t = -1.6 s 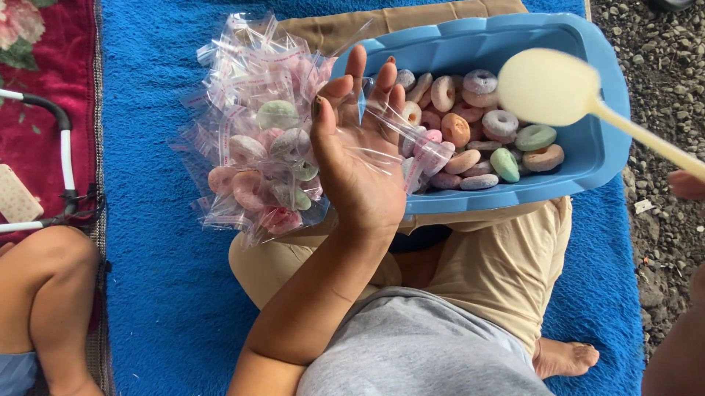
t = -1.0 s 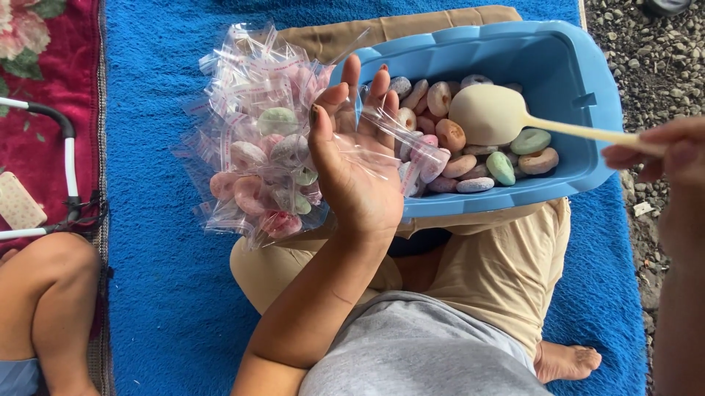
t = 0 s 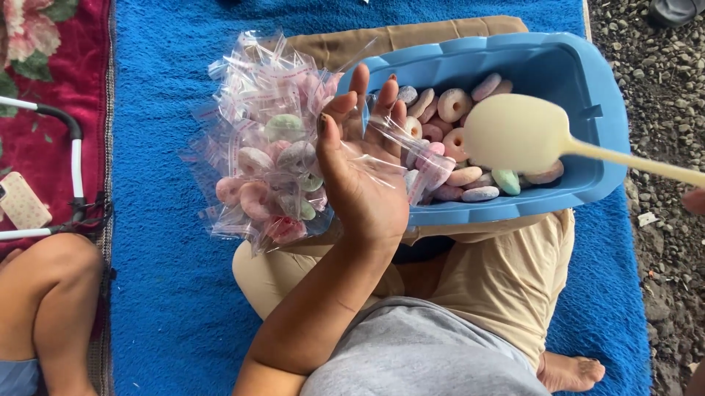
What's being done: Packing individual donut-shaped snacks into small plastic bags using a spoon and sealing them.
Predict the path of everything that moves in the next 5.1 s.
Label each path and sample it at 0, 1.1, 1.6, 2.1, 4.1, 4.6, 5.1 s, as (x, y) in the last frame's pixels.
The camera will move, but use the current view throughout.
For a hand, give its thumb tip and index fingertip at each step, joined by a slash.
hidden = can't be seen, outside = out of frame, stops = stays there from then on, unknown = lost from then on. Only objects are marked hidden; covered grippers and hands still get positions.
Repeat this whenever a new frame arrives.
white plastic spoon: (560, 142) (488, 176) (506, 185) (532, 210) hidden hidden hidden
small clear plastic bag: (393, 152) (389, 157) (393, 155) (394, 146) (432, 112) (425, 110) (417, 107)
pink donut snack: hidden hidden (456, 166) (471, 176) (440, 122) (423, 118) (400, 111)
left hand: (326, 122)/(351, 103) (328, 125)/(352, 109) (333, 122)/(358, 106) (330, 119)/(352, 102) (400, 112)/(380, 79) (394, 111)/(373, 78) (392, 107)/(371, 78)
right hand: (700, 145)/(663, 140) (493, 193)/(509, 168) (692, 219)/(640, 205) outside/(667, 258) unknown

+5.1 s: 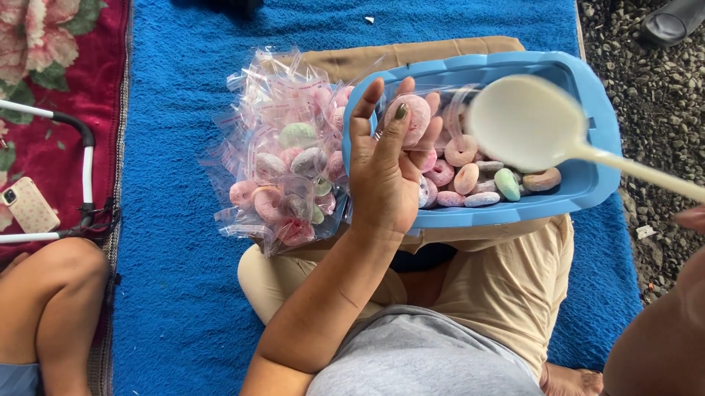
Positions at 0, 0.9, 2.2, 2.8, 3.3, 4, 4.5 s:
small clear plastic bag: (424, 116) (455, 136) (491, 298) (415, 311) (343, 297) (301, 294) (286, 314)
pink donut snack: (409, 119) (444, 137) (474, 290) (412, 304) (350, 289) (316, 283) (299, 303)
left hand: (401, 114)/(381, 88) (448, 139)/(434, 95) (465, 312)/(466, 289) (387, 317)/(386, 313) (324, 311)/(322, 301) (277, 303)/(267, 299) (252, 319)/(246, 314)

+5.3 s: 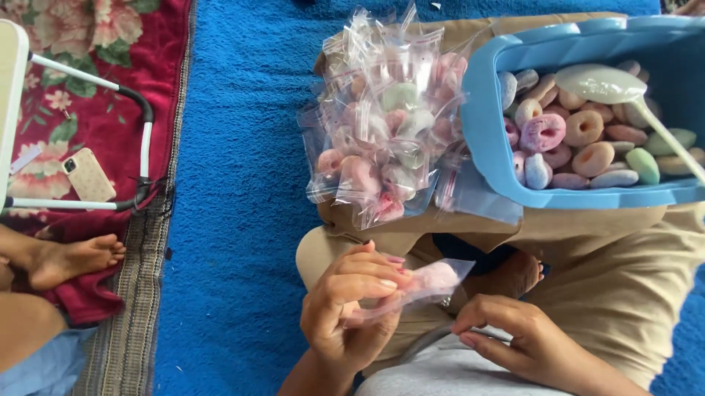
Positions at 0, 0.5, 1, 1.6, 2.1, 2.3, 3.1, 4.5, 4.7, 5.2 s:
small clear plastic bag: (416, 290) (395, 235) (437, 180) (425, 50) (429, 75) (425, 85) stops
pink donut snack: (434, 276) (406, 224) (445, 172) (433, 63) (435, 86) stops
left hand: (399, 300)/(386, 294) (390, 254)/(378, 243) (428, 192)/(422, 187) (426, 28)/(417, 39) (436, 61)/(412, 65) (428, 95)/(408, 73) (500, 251)/(504, 237) (515, 255)/(503, 230) (517, 260)/(512, 238) (506, 253)/(507, 244)
right hand: (464, 338)/(456, 335) (478, 307)/(466, 312) (484, 289)/(474, 288) (485, 296)/(475, 294) (491, 286)/(481, 282) (506, 235)/(494, 218) (498, 224)/(504, 215) (539, 252)/(536, 251) (540, 262)/(532, 253) (562, 241)/(584, 185)

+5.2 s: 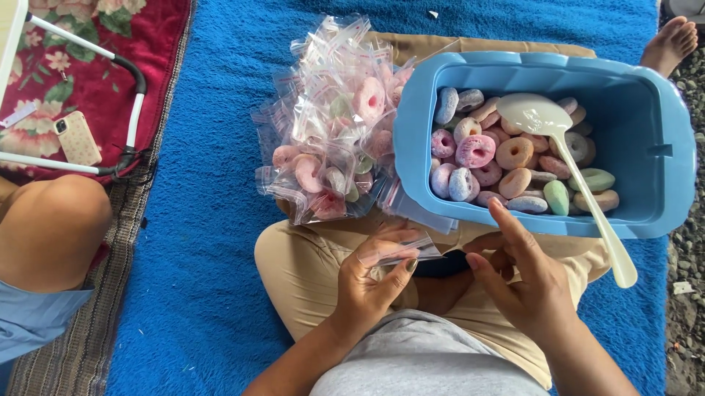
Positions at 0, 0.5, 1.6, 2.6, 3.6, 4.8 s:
small clear plastic bag: (401, 250) (421, 253) (423, 283) (444, 287) (476, 284) (489, 282)
left hand: (413, 262)/(417, 254) (429, 272)/(433, 265) (422, 270)/(426, 261) (440, 274)/(443, 267) (458, 285)/(466, 254) (465, 300)/(478, 283)
right hand: (477, 259)/(497, 209) (458, 278)/(472, 233) (499, 265)/(483, 258) (488, 275)/(472, 270) (500, 299)/(502, 293) (508, 327)/(476, 305)

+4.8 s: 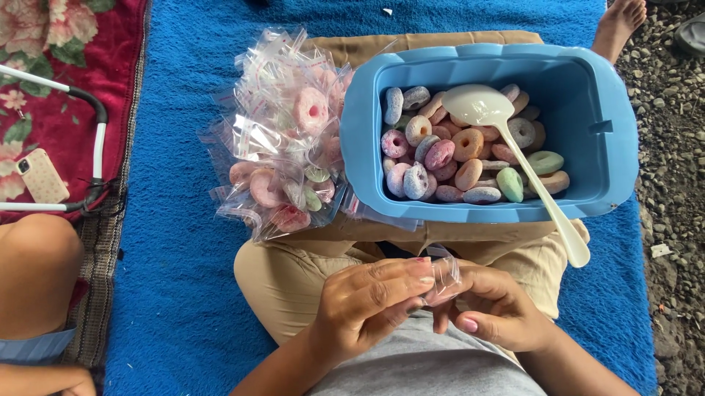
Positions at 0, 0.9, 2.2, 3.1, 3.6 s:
small clear plastic bag: (438, 279) (417, 258) (414, 259) (422, 260) (395, 214)
left hand: (414, 301)/(424, 282) (408, 304)/(369, 187) (410, 227)/(406, 190) (406, 214)/(406, 184) (358, 172)/(361, 143)
right hand: (462, 321)/(433, 302) (419, 327)/(410, 271) (454, 307)/(464, 290) (454, 310)/(459, 321) (645, 241)/(631, 210)

